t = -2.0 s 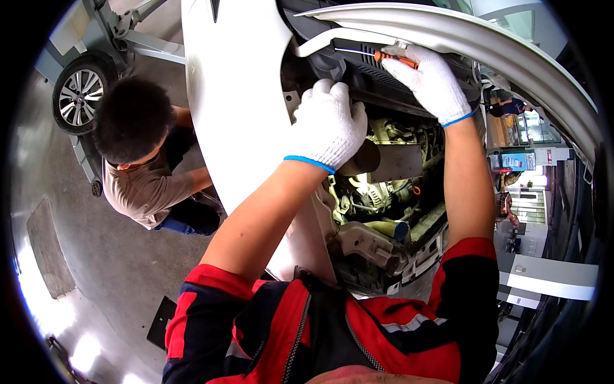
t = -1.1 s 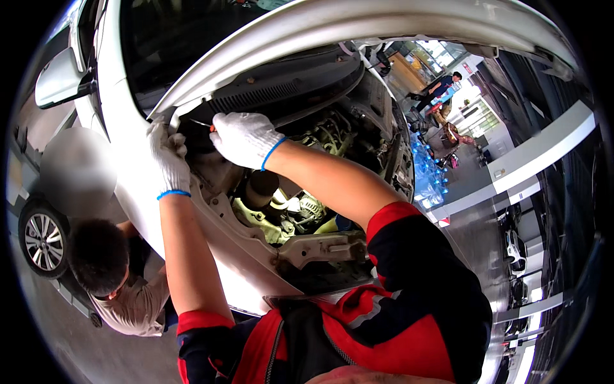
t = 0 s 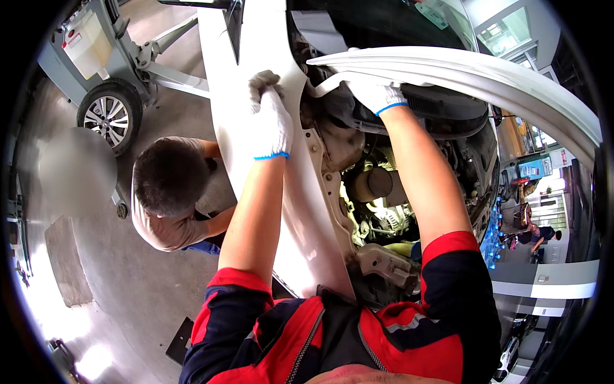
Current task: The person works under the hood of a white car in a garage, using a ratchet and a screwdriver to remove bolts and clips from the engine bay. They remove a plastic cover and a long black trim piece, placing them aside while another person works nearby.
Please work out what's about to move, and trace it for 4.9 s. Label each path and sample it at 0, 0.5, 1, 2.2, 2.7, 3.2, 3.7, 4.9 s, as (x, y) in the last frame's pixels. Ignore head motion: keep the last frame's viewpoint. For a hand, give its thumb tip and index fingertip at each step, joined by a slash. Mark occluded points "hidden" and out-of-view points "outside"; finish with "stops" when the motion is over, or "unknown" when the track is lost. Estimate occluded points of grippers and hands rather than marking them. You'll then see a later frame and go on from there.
orange-handled screwdriver: hidden hidden (395, 261) hidden hidden (403, 319) hidden hidden
small black plastic cover: hidden hidden (374, 192) outside hidden hidden hidden hidden
left hand: (266, 85)/(269, 74) (317, 102)/(319, 95) (345, 185)/(354, 144) outside outside outside/(353, 383) (440, 319)/(436, 313) (499, 223)/(495, 221)
right hand: (337, 70)/(343, 56) (388, 81)/(388, 77) (398, 238)/(384, 244) (340, 266)/(334, 255) (361, 308)/(356, 298) (407, 325)/(404, 316) (432, 339)/(431, 335) (482, 230)/(480, 227)

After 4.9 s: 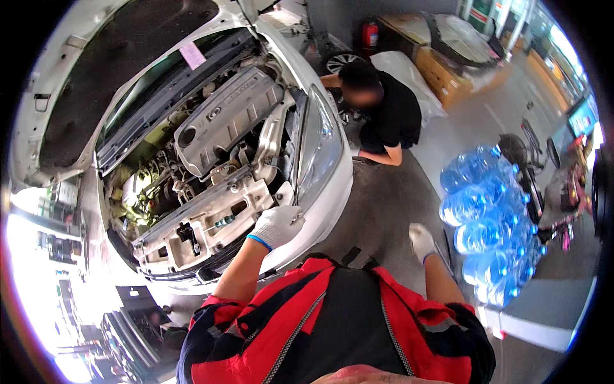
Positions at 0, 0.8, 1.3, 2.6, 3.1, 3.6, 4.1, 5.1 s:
orange-handled screwdriver: hidden (260, 106) (238, 47) (234, 54) (233, 53) hidden hidden hidden
left hand: (301, 220)/(298, 215) (261, 109)/(258, 105) (241, 49)/(236, 51) (234, 54)/(226, 59) (235, 52)/(227, 60) (231, 42)/(221, 51) (234, 37)/(224, 45) (238, 40)/(232, 43)
right hand: (409, 238)/(409, 232) (283, 103)/(276, 93) (260, 39)/(258, 45) (250, 49)/(250, 52) (249, 41)/(246, 36) (249, 41)/(245, 34) (251, 43)/(247, 36) (250, 39)/(252, 37)

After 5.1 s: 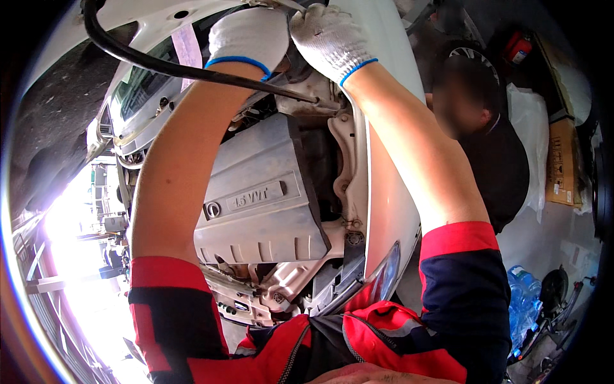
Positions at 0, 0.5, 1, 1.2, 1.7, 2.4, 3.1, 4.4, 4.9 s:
orange-handled screwdriver: hidden (257, 20) (247, 12) (243, 9) (192, 38) (167, 210) (191, 245) (167, 147) (141, 144)
small black plastic cover: (299, 35) (299, 35) (283, 21) (278, 18) (228, 19) (152, 216) (177, 238) (125, 168) (89, 201)
left hand: (273, 25)/(259, 28) (260, 22)/(249, 34) (259, 19)/(265, 17) (270, 10)/(274, 9) (232, 28)/(227, 31) (181, 204)/(188, 195) (200, 239)/(205, 231) (174, 134)/(174, 131) (151, 132)/(153, 130)
right hand: (306, 26)/(312, 20) (298, 20)/(293, 8) (284, 29)/(286, 24) (317, 1)/(316, 7) outside/(351, 2) (310, 129)/(310, 127) (254, 59)/(268, 68) (280, 61)/(278, 63) (255, 57)/(259, 45)

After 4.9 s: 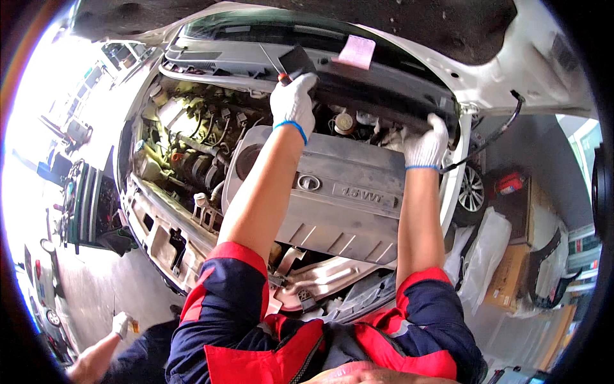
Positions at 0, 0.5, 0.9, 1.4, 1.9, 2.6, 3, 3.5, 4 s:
orange-handled screwdriver: (281, 75) (236, 141) (213, 178) (208, 227) (208, 294) outside outside outside outside
small black plastic cover: (297, 63) (255, 116) (229, 151) (221, 202) (215, 266) outside outside outside outside
left hand: (310, 78)/(302, 76) (269, 137)/(264, 130) (239, 178)/(235, 166) (233, 228)/(231, 211) (236, 294)/(231, 282) outside outside outside outside
right hand: (429, 115)/(426, 107) (426, 170)/(428, 148) (385, 232)/(377, 212) (353, 289)/(338, 272) (381, 322)/(364, 300) outside outside outside outside

